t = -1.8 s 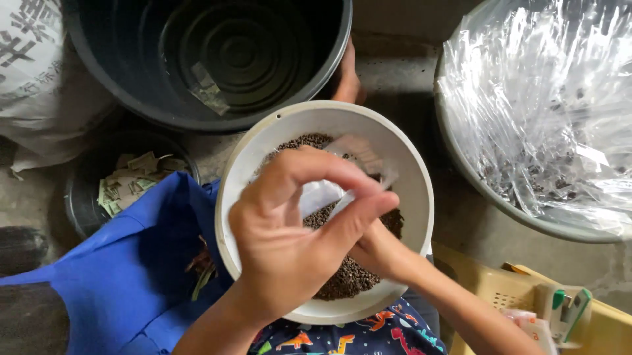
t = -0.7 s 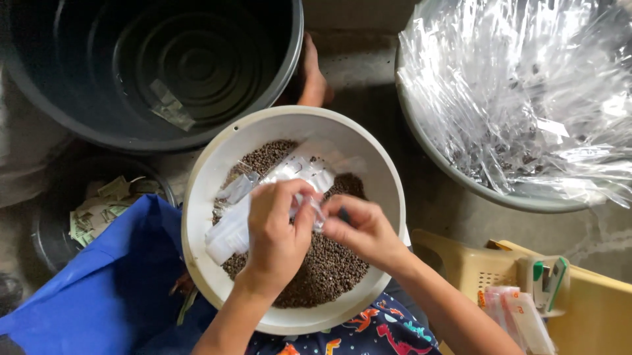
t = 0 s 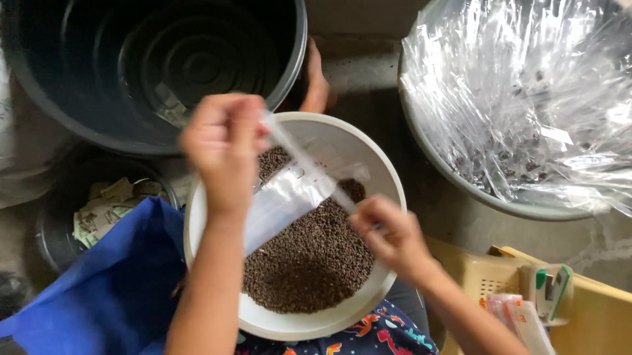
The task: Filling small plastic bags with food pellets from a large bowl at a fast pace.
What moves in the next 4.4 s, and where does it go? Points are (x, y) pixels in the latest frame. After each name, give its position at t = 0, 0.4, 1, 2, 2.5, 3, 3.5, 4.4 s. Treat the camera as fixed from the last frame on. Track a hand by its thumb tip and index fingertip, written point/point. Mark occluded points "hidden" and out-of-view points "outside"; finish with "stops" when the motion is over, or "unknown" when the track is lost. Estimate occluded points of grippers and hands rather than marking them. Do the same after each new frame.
small blue spoon: hidden hidden hidden hidden hidden (374, 192) (376, 214) hidden
narrow clear plastic bag: hidden hidden (280, 228) (310, 208) (333, 210) (346, 192) (339, 231) hidden
left hand: (254, 98)/(257, 102) (351, 168)/(352, 164) (324, 234)/(320, 227) (323, 224)/(282, 207) (294, 187)/(303, 189) (341, 215)/(345, 215) (342, 222)/(346, 215) (354, 153)/(353, 152)
right hand: (353, 224)/(356, 225) (481, 153)/(501, 136) (319, 215)/(310, 212) (331, 241)/(321, 214) (372, 227)/(360, 244) (352, 195)/(366, 194) (352, 218)/(346, 226) (484, 150)/(466, 149)

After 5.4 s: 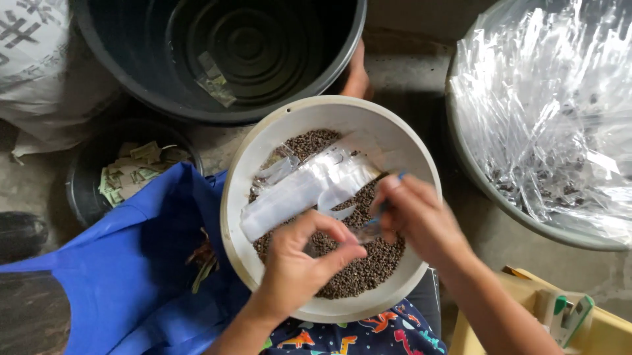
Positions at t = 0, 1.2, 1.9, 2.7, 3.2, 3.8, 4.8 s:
small blue spoon: (386, 201) (382, 269) (423, 193) hidden hidden hidden (393, 183)
narrow clear plastic bag: (357, 238) (347, 225) (388, 203) (417, 166) hidden hidden hidden
narrow clear plastic bag: hidden hidden hidden hidden hidden (314, 244) (363, 208)
left hand: (361, 255)/(346, 242) (344, 166)/(357, 161) (387, 214)/(389, 201) (385, 94)/(381, 99) (381, 142)/(378, 143) (351, 265)/(306, 228) (375, 203)/(366, 193)
right hand: (395, 181)/(380, 194) (377, 248)/(343, 253) (396, 196)/(395, 197) (451, 210)/(448, 204) (515, 161)/(480, 166) (340, 222)/(338, 224) (391, 177)/(384, 184)

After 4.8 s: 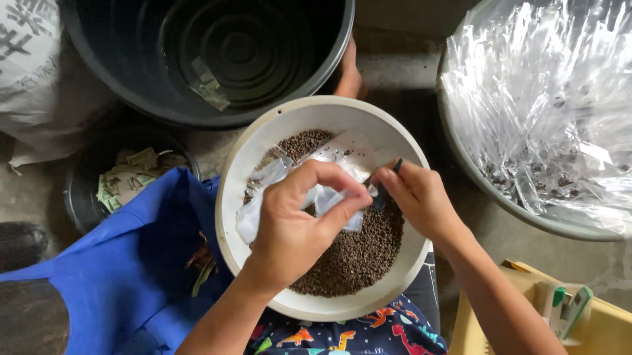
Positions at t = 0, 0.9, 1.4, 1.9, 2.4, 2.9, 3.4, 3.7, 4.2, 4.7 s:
small blue spoon: (387, 183) (455, 164) (413, 170) (379, 175) (390, 185) (399, 193) (402, 188) (413, 229) (363, 245) (309, 263)
narrow clear plastic bag: (354, 209) (358, 226) (400, 189) (354, 205) (362, 193) (363, 199) (372, 189) (361, 152) hidden hidden
left hand: (366, 204)/(356, 194) (385, 209)/(373, 181) (380, 213)/(384, 225) (361, 194)/(369, 179) (370, 187)/(362, 172) (364, 186)/(372, 188) (381, 182)/(374, 185) (343, 95)/(329, 90) (378, 149)/(376, 148) (369, 145)/(377, 134)
right hand: (385, 177)/(378, 184) (460, 162)/(444, 159) (440, 168)/(436, 171) (374, 241)/(371, 242) (359, 222)/(367, 205) (375, 197)/(371, 204) (383, 173)/(375, 175) (388, 218)/(396, 221) (503, 161)/(528, 141) (294, 269)/(284, 244)

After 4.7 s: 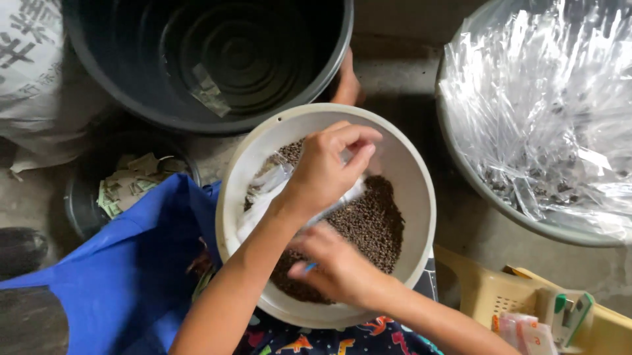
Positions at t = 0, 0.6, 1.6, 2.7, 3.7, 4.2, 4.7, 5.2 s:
small blue spoon: (309, 267) hidden hidden (405, 186) (438, 193) (454, 196) (344, 220) (394, 223)
narrow clear plastic bag: (338, 197) (370, 282) (367, 203) (382, 187) (444, 120) hidden hidden hidden
narrow clear plastic bag: hidden hidden hidden hidden hidden (385, 185) (325, 284) (365, 249)
left hand: (368, 150)/(376, 140) (384, 322)/(348, 299) (406, 212)/(380, 176) (374, 200)/(388, 209) (382, 126)/(383, 124) (380, 183)/(385, 176) (324, 288)/(274, 264) (372, 265)/(356, 233)
right hand: (294, 274)/(284, 248) (366, 211)/(358, 205) (352, 240)/(344, 224) (385, 181)/(396, 185) (476, 177)/(479, 177) (479, 171)/(448, 179) (340, 232)/(339, 238) (404, 214)/(386, 221)

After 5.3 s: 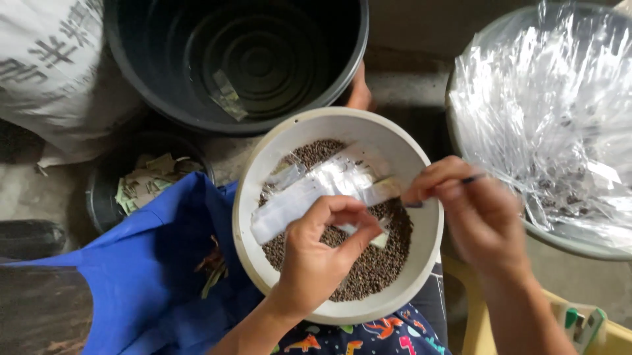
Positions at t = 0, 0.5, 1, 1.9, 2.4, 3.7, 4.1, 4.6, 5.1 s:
small blue spoon: (442, 190) hidden hidden hidden hidden (400, 204) hidden hidden hidden
narrow clear plastic bag: (369, 233) (417, 217) (388, 219) (375, 202) (497, 147) (487, 156) stops
narrow clear plastic bag: hidden hidden hidden hidden hidden (348, 252) (359, 195) (370, 201) (367, 198)
left hand: (378, 234)/(365, 209) (394, 246)/(399, 256) (370, 226)/(391, 217) (380, 186)/(382, 190) (407, 180)/(406, 176) (371, 258)/(358, 243) (385, 206)/(352, 177) (329, 164)/(341, 164) (361, 187)/(370, 187)
right hand: (442, 189)/(423, 188) (466, 184)/(456, 193) (413, 222)/(405, 188) (381, 213)/(377, 206) (543, 171)/(551, 172) (408, 186)/(391, 198) (364, 224)/(362, 202) (408, 219)/(401, 233) (378, 192)/(377, 187)

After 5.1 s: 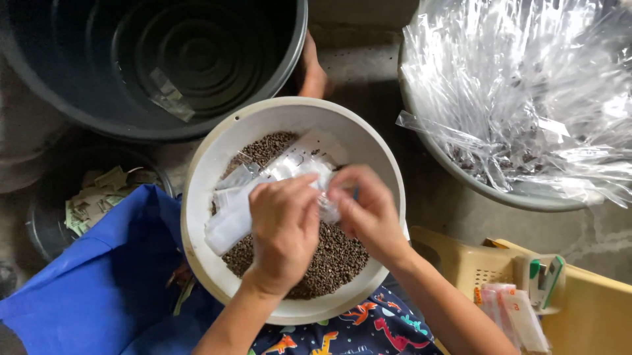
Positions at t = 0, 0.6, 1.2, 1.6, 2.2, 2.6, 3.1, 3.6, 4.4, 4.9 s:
small blue spoon: hidden hidden hidden hidden (358, 205) hidden hidden hidden hidden (448, 178)
narrow clear plastic bag: (326, 200) (324, 180) (489, 114) hidden hidden hidden hidden hidden hidden hidden
narrow clear plastic bag: hidden hidden hidden (320, 214) (309, 262) (308, 204) (318, 209) (319, 205) (327, 165) hidden
left hand: (317, 191)/(324, 190) (303, 173)/(315, 163) (358, 182)/(360, 187) (326, 228)/(324, 218) (336, 268)/(321, 251) (322, 220)/(286, 208) (282, 181)/(285, 173) (313, 197)/(318, 192) (275, 123)/(278, 120) (359, 183)/(363, 181)
right hand: (338, 191)/(337, 186) (339, 215)/(332, 210) (494, 148)/(489, 142) (324, 217)/(307, 207) (362, 184)/(352, 196) (326, 231)/(318, 211) (412, 238)/(344, 228) (329, 206)/(328, 200) (384, 229)/(376, 221) (469, 157)/(439, 166)

